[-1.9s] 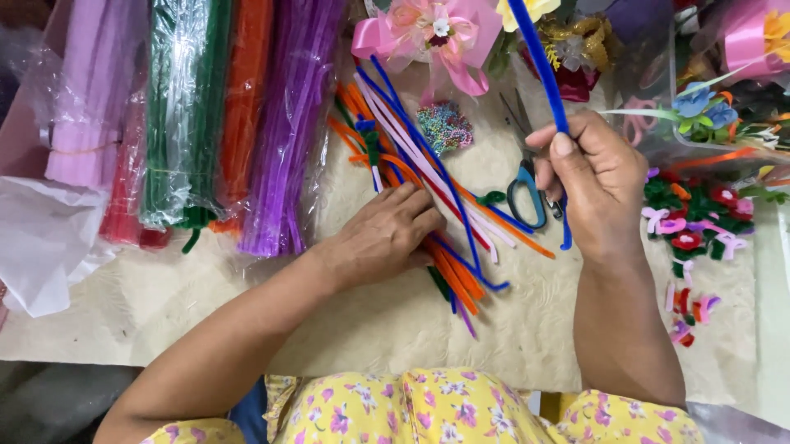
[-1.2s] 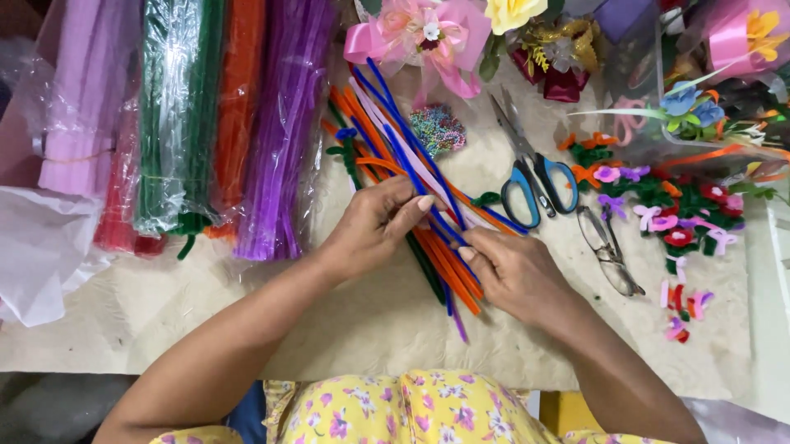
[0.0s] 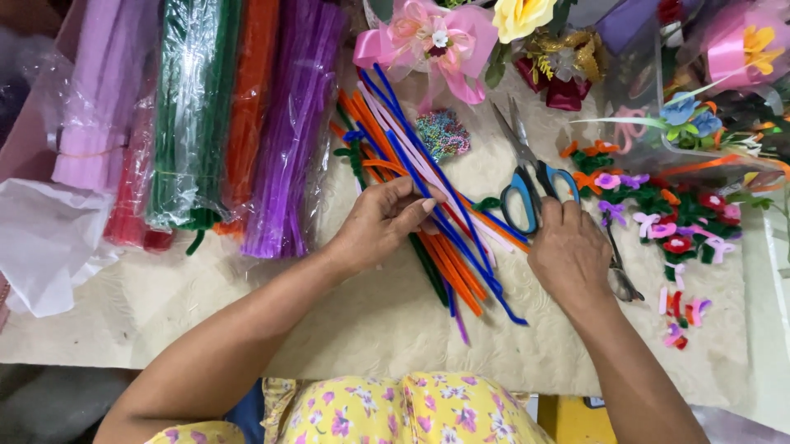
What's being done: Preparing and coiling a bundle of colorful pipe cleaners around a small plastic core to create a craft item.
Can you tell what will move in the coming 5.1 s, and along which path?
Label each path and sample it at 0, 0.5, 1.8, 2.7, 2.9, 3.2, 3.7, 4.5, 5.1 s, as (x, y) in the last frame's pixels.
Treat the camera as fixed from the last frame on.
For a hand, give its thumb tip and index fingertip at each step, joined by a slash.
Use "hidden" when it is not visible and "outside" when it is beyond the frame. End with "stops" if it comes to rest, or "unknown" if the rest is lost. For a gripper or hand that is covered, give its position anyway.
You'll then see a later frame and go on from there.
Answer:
blue pipe cleaner: (447, 222) (446, 221) (469, 237) (467, 203) (470, 203) (470, 159) (482, 148) (457, 204) (446, 199)
clear plastic pen: (531, 179) (571, 213) (441, 164) (391, 155) (397, 157) (406, 159) (407, 167) (442, 211) (437, 206)
left hand: (435, 205)/(448, 197) (431, 201)/(445, 199) (418, 191)/(424, 151) (383, 145)/(397, 138) (388, 151)/(394, 138) (389, 153)/(400, 144) (395, 158)/(408, 148) (436, 221)/(444, 191) (434, 217)/(442, 188)
right hand: (546, 231)/(548, 207) (622, 251)/(607, 231) (443, 182)/(431, 168) (451, 172)/(442, 188) (459, 163)/(450, 188) (467, 155)/(463, 185) (486, 148)/(466, 150) (477, 197)/(460, 200) (461, 187)/(455, 196)

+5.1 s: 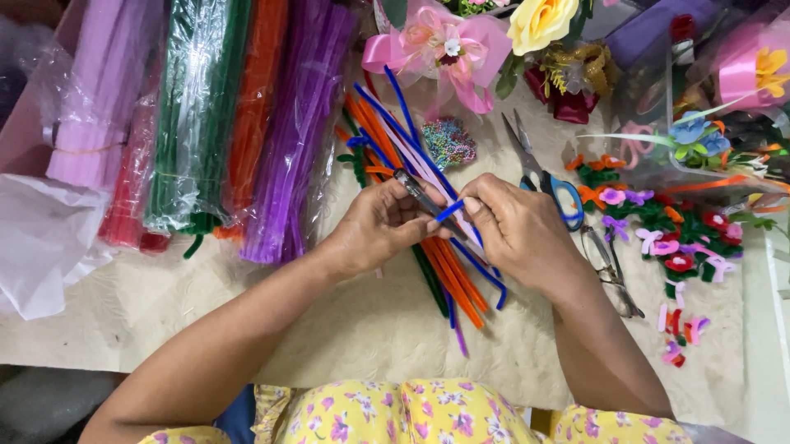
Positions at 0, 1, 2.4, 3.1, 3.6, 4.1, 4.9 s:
blue pipe cleaner: (452, 210) (453, 221) (445, 218) (449, 223) (432, 194) (449, 220) (436, 202)
clear plastic pen: (442, 217) (463, 238) (456, 226) (438, 218) (431, 193) (440, 216) (428, 197)
left hand: (438, 227)/(447, 198) (446, 241)/(447, 212) (437, 227)/(431, 201) (434, 226)/(426, 204) (430, 198)/(417, 177) (430, 218)/(423, 197) (418, 200)/(409, 177)
right hand: (468, 199)/(461, 208) (455, 197)/(449, 214) (452, 202)/(449, 225) (468, 207)/(468, 228) (429, 214)/(415, 239) (475, 204)/(474, 234) (473, 208)/(467, 237)

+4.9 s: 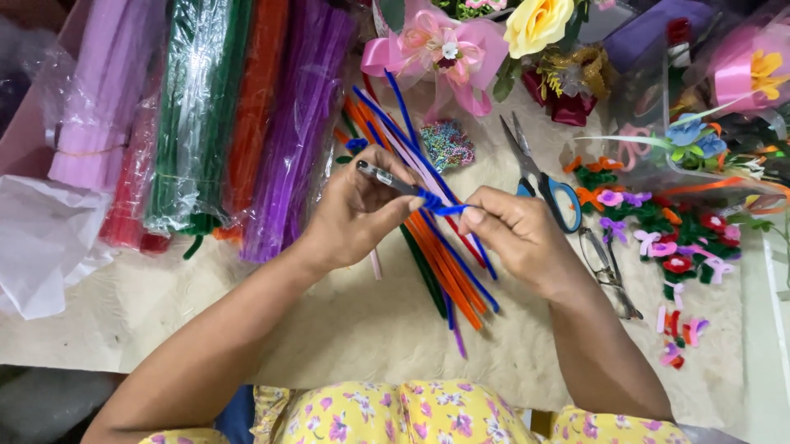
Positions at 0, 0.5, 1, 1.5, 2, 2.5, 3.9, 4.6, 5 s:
blue pipe cleaner: (434, 203) (426, 185) (439, 203) (446, 213) (444, 210) (441, 207) (417, 180) (435, 200) (438, 203)
clear plastic pen: (426, 199) (418, 181) (429, 197) (437, 207) (433, 203) (433, 202) (408, 176) (431, 199) (439, 203)
left hand: (417, 201)/(408, 178) (406, 183)/(391, 166) (422, 200)/(409, 178) (424, 208)/(416, 183) (424, 211)/(412, 178) (424, 209)/(412, 177) (413, 182)/(385, 159) (432, 211)/(412, 190) (432, 211)/(415, 194)
right hand: (470, 209)/(465, 238) (444, 211)/(431, 234) (472, 215)/(472, 248) (464, 195)/(460, 218) (458, 196)/(455, 221) (457, 192)/(456, 216) (431, 209)/(424, 220) (434, 211)/(428, 208) (437, 219)/(422, 195)

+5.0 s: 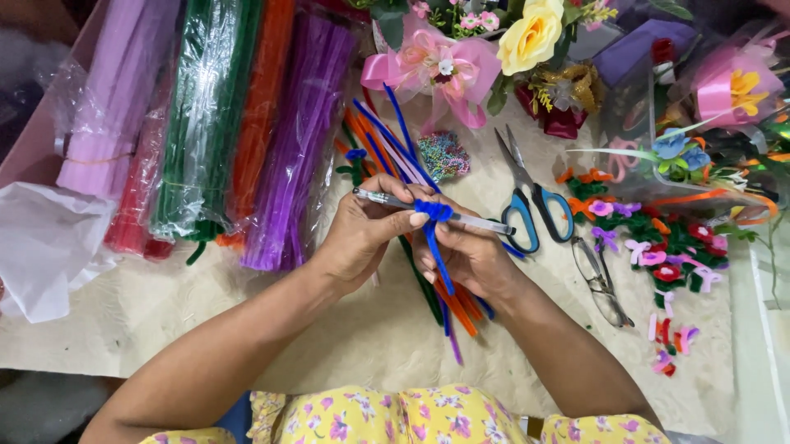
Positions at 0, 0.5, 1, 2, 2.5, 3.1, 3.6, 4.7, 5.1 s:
blue pipe cleaner: (433, 211) (438, 212) (442, 203) (409, 243) (419, 225) (426, 231) (429, 239) (429, 217) (428, 221)
clear plastic pen: (434, 211) (441, 211) (419, 220) (407, 248) (420, 215) (435, 204) (467, 196) (436, 189) (431, 180)
left hand: (428, 218)/(411, 202) (432, 221)/(418, 203) (423, 216)/(440, 205) (423, 214)/(427, 222) (428, 214)/(426, 211) (424, 217)/(424, 214) (427, 224)/(426, 224) (415, 212)/(425, 196) (422, 218)/(429, 197)
right hand: (433, 226)/(418, 203) (444, 227)/(433, 244) (440, 218)/(433, 203) (428, 243)/(414, 241) (437, 222)/(426, 226) (445, 200)/(427, 189) (487, 176)/(474, 184) (445, 203)/(443, 188) (439, 214)/(439, 221)

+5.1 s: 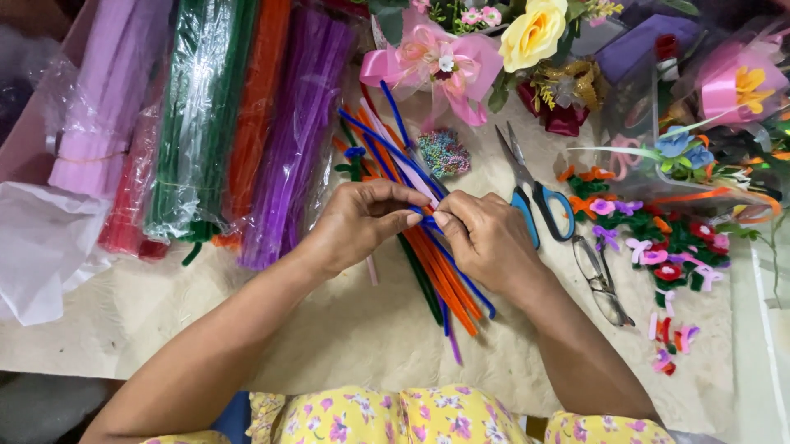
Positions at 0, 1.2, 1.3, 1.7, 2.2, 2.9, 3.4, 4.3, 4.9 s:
left hand: (421, 218)/(429, 196) (419, 220)/(426, 201) (419, 216)/(426, 197) (419, 207)/(425, 189) (422, 208)/(428, 186) (426, 210)/(432, 193) (424, 206)/(412, 162) (423, 195)/(427, 188) (427, 227)/(437, 216)
right hand: (438, 213)/(438, 220) (449, 256)/(440, 262) (443, 255)/(442, 257) (440, 234)/(449, 244) (438, 239)/(453, 250) (439, 227)/(460, 245) (438, 223)/(450, 248) (437, 223)/(436, 221) (431, 225)/(445, 221)

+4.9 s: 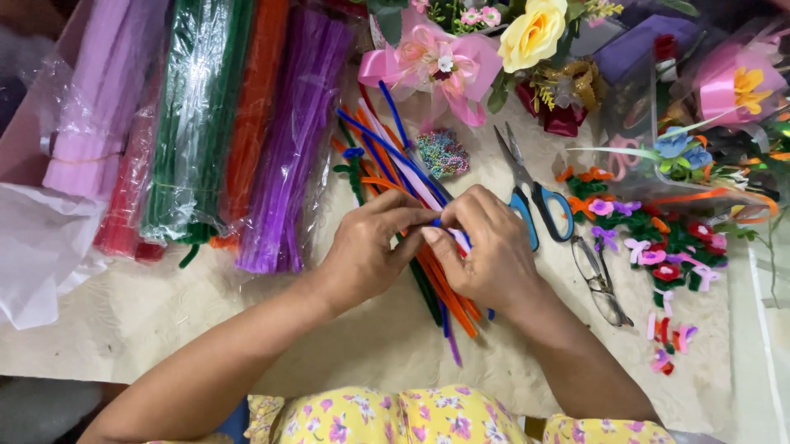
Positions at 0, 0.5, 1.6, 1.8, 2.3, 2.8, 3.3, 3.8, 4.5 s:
blue pipe cleaner: (437, 223) (443, 223) (442, 239) (442, 239) (444, 227) (440, 222) (431, 218) (417, 211) (420, 204)
left hand: (426, 227)/(436, 216) (428, 232)/(433, 221) (433, 237)/(438, 227) (431, 239)/(436, 235) (432, 230)/(433, 222) (427, 219)/(429, 212) (419, 211)/(421, 194) (419, 215)/(426, 195) (425, 215)/(420, 191)
right hand: (429, 226)/(443, 222) (470, 208)/(468, 227) (448, 207)/(424, 220) (446, 199)/(429, 221) (465, 187)/(449, 220) (466, 190)/(448, 220) (462, 208)/(438, 223) (424, 223)/(426, 212) (432, 211)/(431, 221)

